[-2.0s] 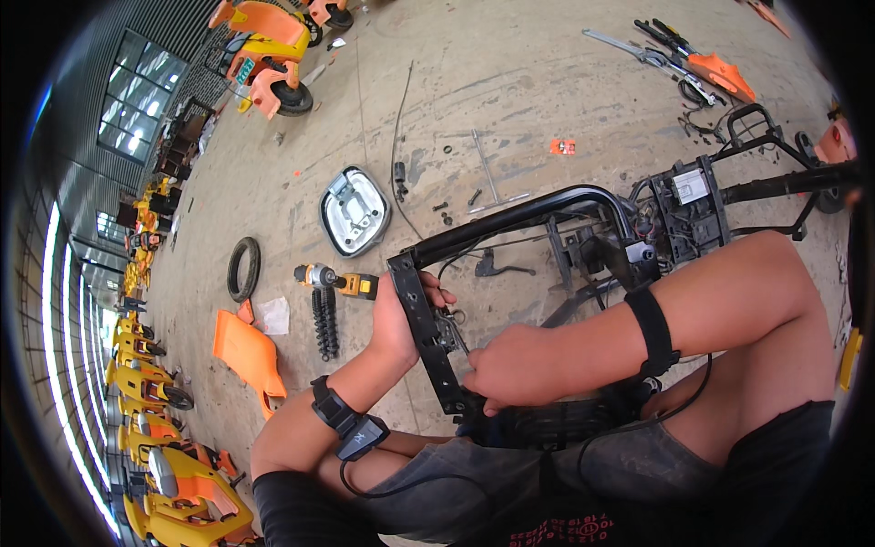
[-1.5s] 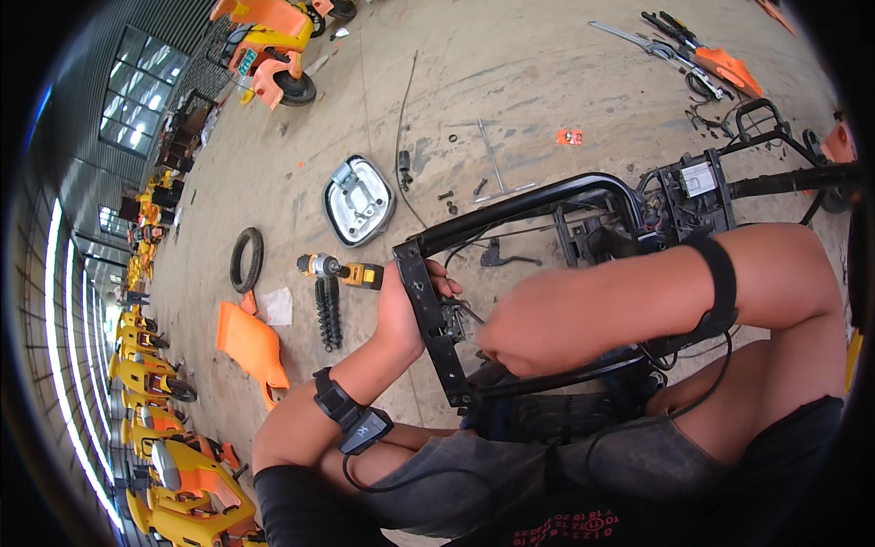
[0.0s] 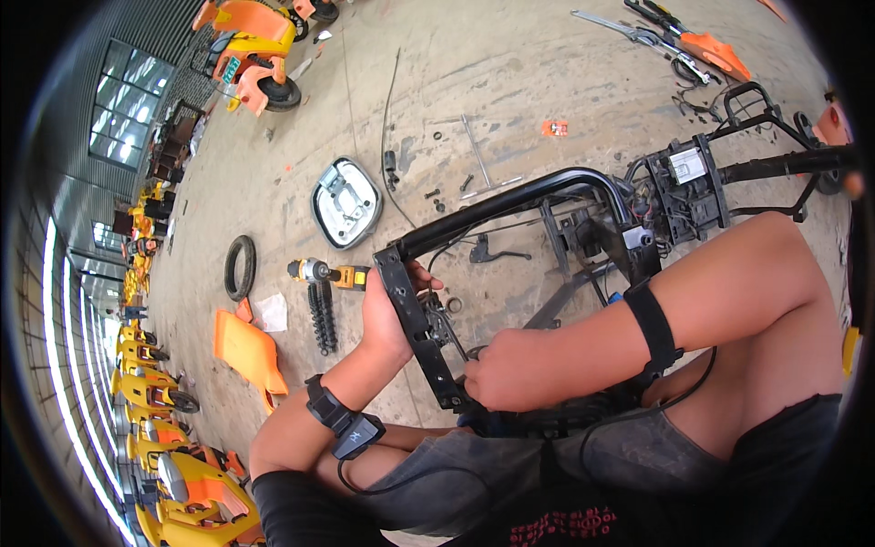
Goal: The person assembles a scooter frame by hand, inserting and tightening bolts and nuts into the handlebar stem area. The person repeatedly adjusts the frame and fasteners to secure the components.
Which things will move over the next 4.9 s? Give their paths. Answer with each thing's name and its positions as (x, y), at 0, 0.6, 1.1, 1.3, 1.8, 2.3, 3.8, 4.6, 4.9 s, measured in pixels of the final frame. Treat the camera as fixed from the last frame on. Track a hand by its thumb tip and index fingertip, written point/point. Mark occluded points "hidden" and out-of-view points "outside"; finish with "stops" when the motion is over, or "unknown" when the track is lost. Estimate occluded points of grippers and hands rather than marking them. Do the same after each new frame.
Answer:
black scooter frame: (602, 230) (601, 228) (604, 207) (604, 208) (601, 214) (602, 217) (599, 230) stops
small metal wrench: (457, 342) (461, 315) (421, 245) (415, 250) hidden hidden hidden (456, 344) (458, 345)
left hand: (376, 260)/(418, 265) (378, 260)/(423, 274) (375, 256)/(419, 248) (373, 255)/(412, 238) (376, 259)/(422, 247) (371, 258)/(423, 248) (376, 262)/(412, 270) stops
right hand: (498, 404)/(492, 383) (499, 356)/(502, 351) (411, 266)/(420, 277) (406, 269)/(421, 277) (419, 276)/(430, 274) (415, 282)/(439, 284) (433, 404)/(452, 382) (488, 408)/(484, 386) (497, 405)/(485, 377)

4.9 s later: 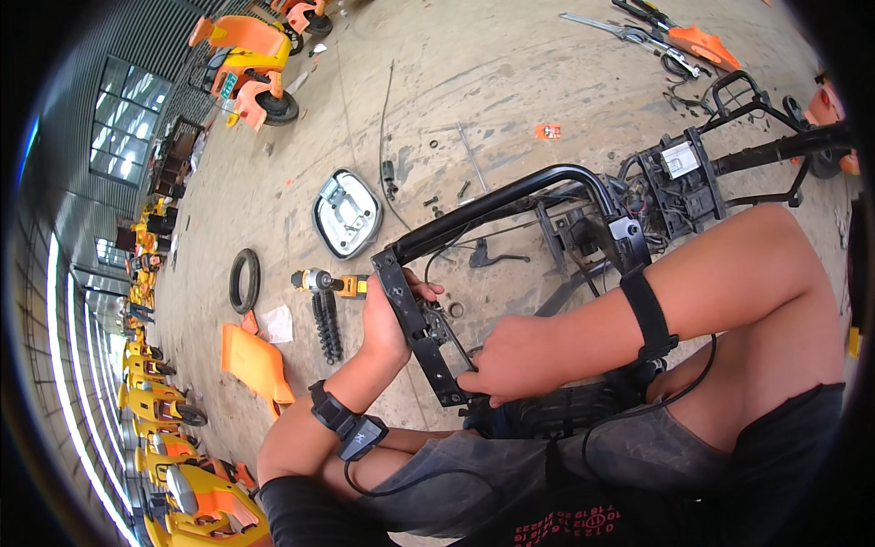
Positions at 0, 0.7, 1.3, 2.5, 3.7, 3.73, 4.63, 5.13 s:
black scooter frame: (591, 227) (591, 228) (593, 199) (591, 227) (592, 233) (593, 228) (589, 236) (600, 257)
small metal wrench: (458, 346) (447, 326) (383, 258) (443, 334) (461, 346) (461, 342) hidden hidden
left hand: (375, 266)/(415, 279) (374, 266)/(415, 281) (371, 263)/(404, 260) (372, 265)/(407, 292) (381, 261)/(418, 280) (383, 258)/(422, 273) (413, 241)/(396, 242) (450, 228)/(417, 227)
right hand: (498, 404)/(485, 377) (483, 369)/(483, 358) (376, 274)/(394, 278) (456, 407)/(480, 392) (492, 403)/(486, 401) (494, 400)/(487, 398) (486, 399)/(500, 380) unknown

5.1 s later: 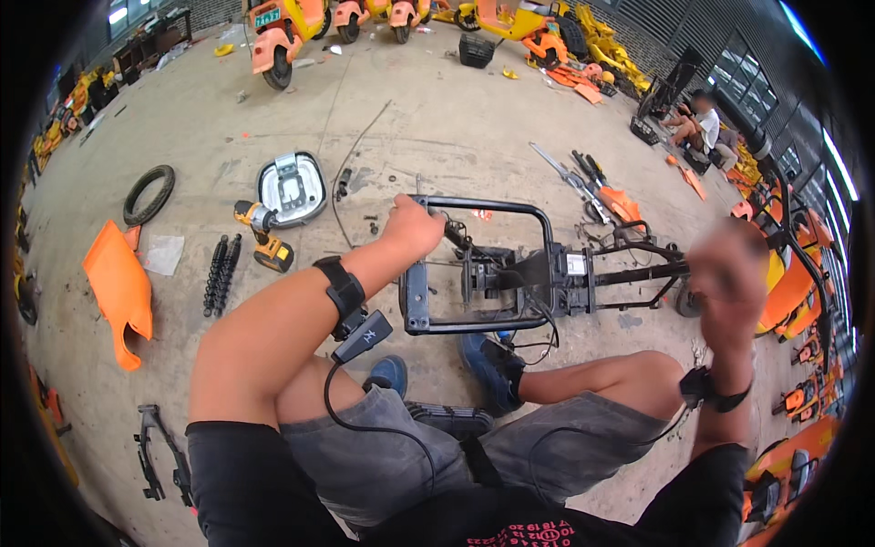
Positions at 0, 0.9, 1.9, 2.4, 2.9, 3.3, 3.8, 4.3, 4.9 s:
black scooter frame: (526, 276) (532, 272) (559, 243) (551, 219) (547, 220) (561, 232) (568, 254) (559, 247) (557, 240)
left hand: (437, 218)/(402, 210) (430, 234)/(395, 213) (461, 193)/(431, 165) (455, 218)/(425, 174) (441, 230)/(407, 189) (461, 252)/(420, 210) (463, 244)/(426, 219) (434, 244)/(429, 237) (445, 234)/(440, 237)
right hand: (673, 277)/(688, 261) (498, 310)/(514, 312) (533, 258)/(548, 263) (551, 276)/(559, 281) (536, 294)/(542, 293) (563, 289)/(569, 294) (556, 285)/(568, 293) (545, 292)/(559, 303) (549, 308)/(571, 319)

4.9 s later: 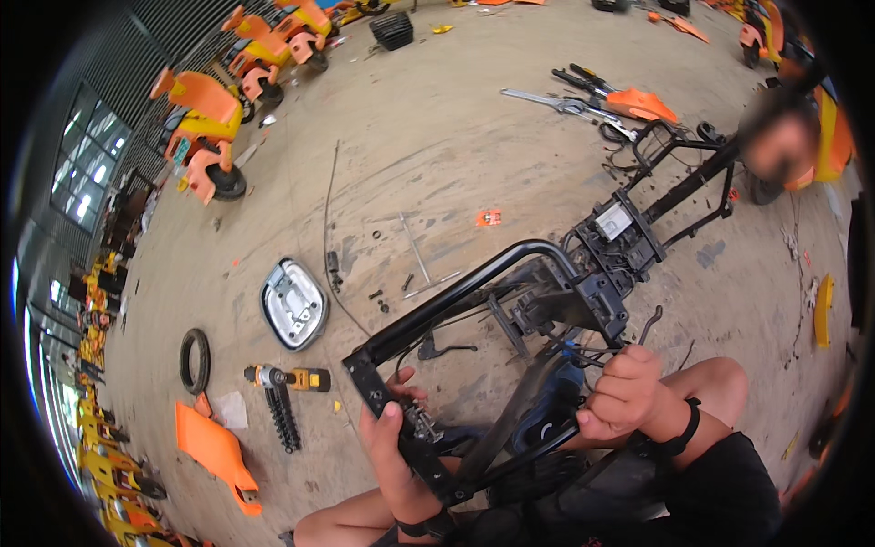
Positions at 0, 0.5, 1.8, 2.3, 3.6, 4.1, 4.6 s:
black scooter frame: (563, 301) (583, 254) (542, 302) (547, 308) (537, 306) (540, 304) (582, 264)
left hand: (390, 404)/(400, 386) (363, 302)/(388, 296) (386, 390)/(394, 370) (423, 415)/(396, 391) (393, 383)/(398, 370) (390, 390)/(399, 379) (401, 398)/(393, 381)
right hand: (580, 406)/(614, 406) (573, 355)/(607, 365) (573, 399)/(597, 399) (566, 413)/(586, 417) (556, 396)/(573, 399) (572, 375)/(587, 373) (430, 318)/(414, 308)

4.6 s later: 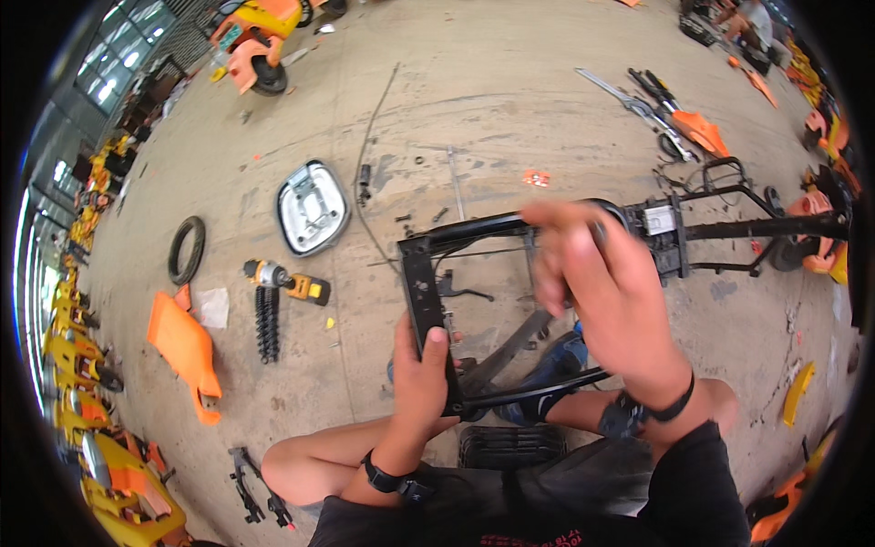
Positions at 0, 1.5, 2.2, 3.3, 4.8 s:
black scooter frame: (649, 243) (608, 258) stops
small metal wrench: (597, 235) (451, 232) (457, 223) hidden hidden
right hand: (555, 232)/(521, 222) (438, 232)/(440, 225) (442, 214)/(458, 240) (431, 201)/(441, 256) (479, 437)/(510, 418)

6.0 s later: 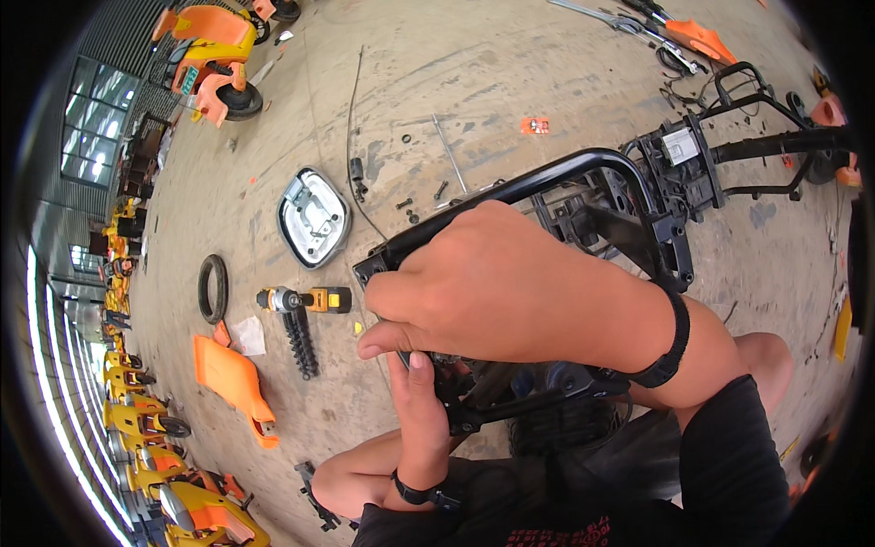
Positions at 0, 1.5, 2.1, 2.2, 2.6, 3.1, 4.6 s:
small metal wrench: hidden (381, 219) (373, 240) (376, 236) hidden hidden (383, 287)
left hand: (414, 350)/(422, 326) (409, 350)/(428, 321) (410, 351)/(423, 320) (410, 352)/(423, 320) (425, 352)/(438, 335) (415, 352)/(418, 319) (413, 350)/(425, 327)
right hand: (385, 342)/(435, 301) (363, 228)/(393, 242) (351, 248)/(390, 255) (347, 249)/(393, 262) (379, 392)/(452, 384) (488, 452)/(515, 434) (365, 318)/(392, 296)

